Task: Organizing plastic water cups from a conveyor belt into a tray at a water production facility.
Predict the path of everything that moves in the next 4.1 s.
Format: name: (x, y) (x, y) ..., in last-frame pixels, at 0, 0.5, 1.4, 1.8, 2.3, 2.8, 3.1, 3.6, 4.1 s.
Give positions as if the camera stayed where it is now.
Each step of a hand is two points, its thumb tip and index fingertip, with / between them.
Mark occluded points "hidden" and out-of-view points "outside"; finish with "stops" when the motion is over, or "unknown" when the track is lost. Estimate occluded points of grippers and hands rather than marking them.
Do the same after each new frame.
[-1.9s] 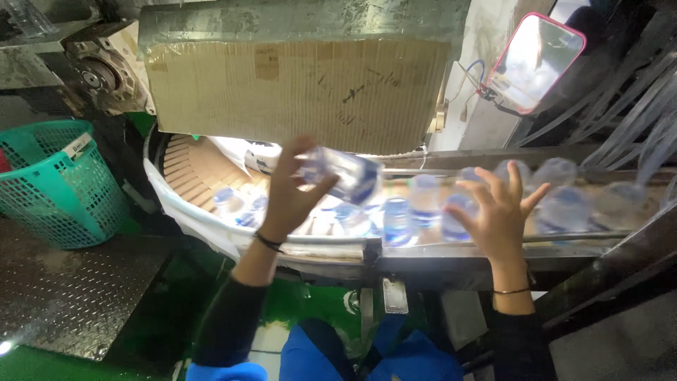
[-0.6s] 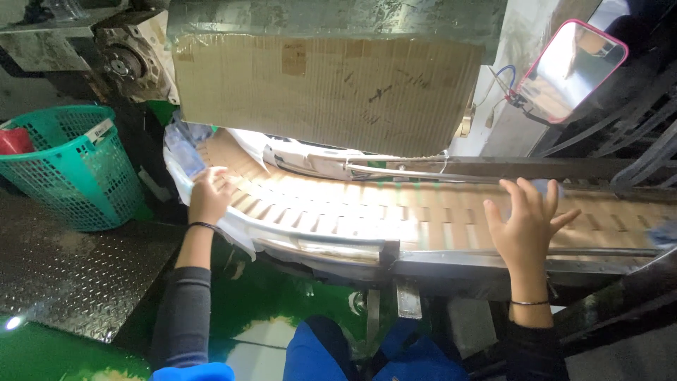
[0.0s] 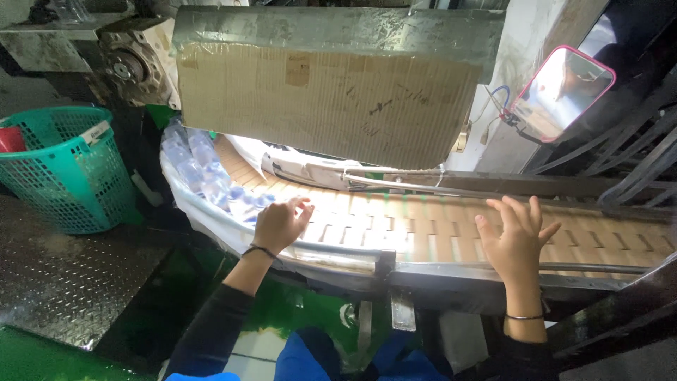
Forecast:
left hand: (306, 206)/(304, 199) (267, 193)/(269, 194) (261, 179)/(253, 176) (263, 179)/(257, 178) (266, 180)/(263, 179) (253, 188)/(242, 176) (262, 203)/(244, 196) (257, 195)/(245, 184) (283, 190)/(267, 180)
right hand: (480, 220)/(488, 207) (479, 219)/(487, 208) (480, 219)/(488, 206) (503, 219)/(505, 205) (473, 223)/(483, 209) (464, 229)/(473, 213) (465, 229)/(473, 214) (469, 221)/(475, 210) (461, 218)/(477, 203)

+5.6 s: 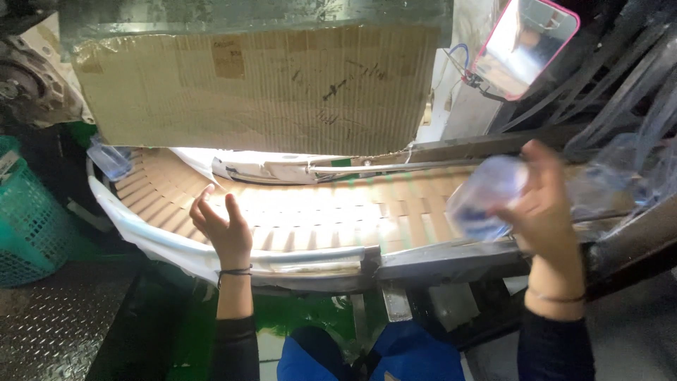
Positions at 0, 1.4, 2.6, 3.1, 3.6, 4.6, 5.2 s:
clear plastic water cup with blue lid: hidden hidden (211, 188) (288, 210) (298, 185) (582, 189) hidden
left hand: (227, 196)/(213, 189) (287, 221)/(285, 208) (253, 186)/(217, 170) (299, 203)/(284, 184) (287, 174)/(296, 179) (188, 207)/(171, 198) (197, 205)/(190, 197)
right hand: (496, 205)/(535, 145) (448, 189)/(455, 170) (438, 192)/(441, 184) (441, 193)/(443, 180) (437, 195)/(438, 187) (440, 189)/(445, 180) (443, 186)/(449, 182)

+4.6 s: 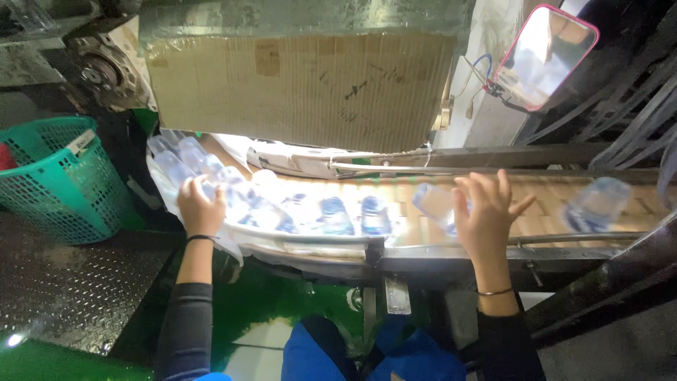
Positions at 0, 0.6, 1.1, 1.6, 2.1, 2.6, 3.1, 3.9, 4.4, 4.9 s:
clear plastic water cup with blue lid: hidden (208, 185) (300, 191) (332, 188) (365, 189) (365, 189) hidden hidden hidden hidden
left hand: (222, 187)/(209, 178) (229, 186)/(225, 179) (315, 194)/(307, 179) (322, 167)/(323, 163) (269, 171)/(261, 162) (261, 187)/(244, 189) (272, 176)/(263, 163) (228, 178)/(223, 178) (235, 178)/(235, 177) (239, 176)/(237, 175)
right hand: (452, 193)/(459, 185) (454, 190)/(461, 186) (455, 190)/(460, 190) (454, 194)/(461, 191) (420, 214)/(433, 189) (429, 203)/(440, 188) (413, 216)/(431, 186) (393, 223)/(394, 198) (419, 206)/(433, 190) (418, 205)/(432, 187)

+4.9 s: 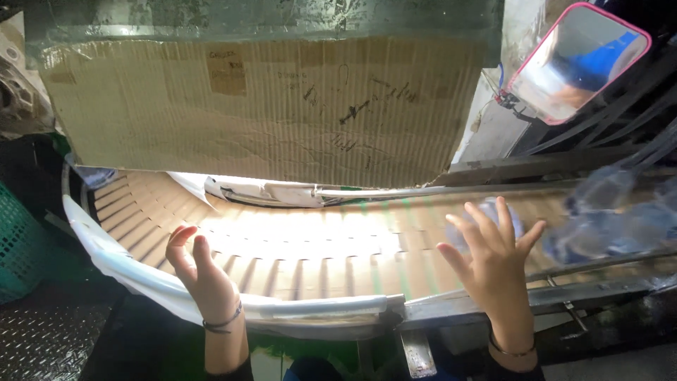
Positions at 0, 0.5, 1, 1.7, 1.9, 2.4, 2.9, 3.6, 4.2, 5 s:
left hand: (198, 238)/(195, 233) (196, 241)/(193, 235) (183, 241)/(177, 239) (183, 231)/(175, 233) (185, 229)/(176, 231) (179, 238)/(175, 234) (179, 238)/(175, 234) (210, 235)/(199, 222) (220, 248)/(196, 238) (201, 217)/(194, 209)
right hand: (440, 248)/(451, 222) (438, 250)/(448, 225) (446, 245)/(454, 218) (459, 238)/(471, 216) (377, 306)/(384, 261) (516, 249)/(513, 238) (549, 238)/(544, 217) (482, 232)/(487, 214) (480, 232)/(488, 213) (507, 224)/(505, 210)

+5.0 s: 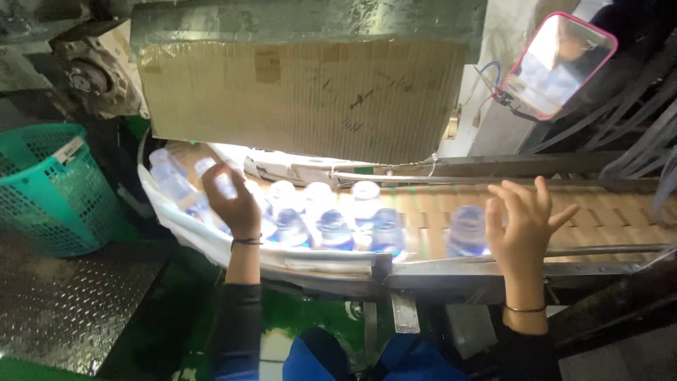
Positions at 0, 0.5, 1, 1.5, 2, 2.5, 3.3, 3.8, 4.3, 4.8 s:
left hand: (237, 171)/(232, 165) (224, 183)/(218, 183) (230, 184)/(225, 186) (249, 186)/(247, 185) (230, 190)/(215, 179) (288, 204)/(284, 205) (246, 178)/(248, 173) (237, 185)/(230, 184) (241, 187)/(235, 184) (295, 201)/(286, 216)
right hand: (488, 203)/(488, 192) (456, 228)/(469, 194) (465, 213)/(479, 196) (497, 203)/(500, 194) (479, 209)/(484, 199) (477, 212)/(482, 202) (487, 205)/(493, 199) (440, 238)/(457, 201) (494, 199)/(498, 195) (476, 207)/(483, 201)

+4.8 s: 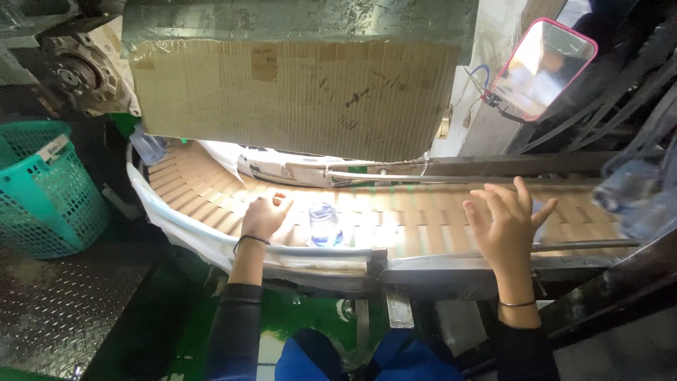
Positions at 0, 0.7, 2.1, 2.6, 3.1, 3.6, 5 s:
clear plastic water cup with blue lid: (325, 224) (451, 219) hidden hidden hidden hidden hidden
left hand: (291, 201)/(282, 215) (257, 183)/(244, 177) (213, 190)/(213, 191) (210, 191)/(214, 191) (217, 191)/(219, 190) (234, 188)/(227, 183) (270, 220)/(267, 233)
right hand: (467, 203)/(474, 197) (449, 216)/(463, 193) (483, 223)/(493, 213) (388, 256)/(395, 233) (466, 217)/(474, 207) (463, 212)/(469, 205) (475, 206)/(484, 197)

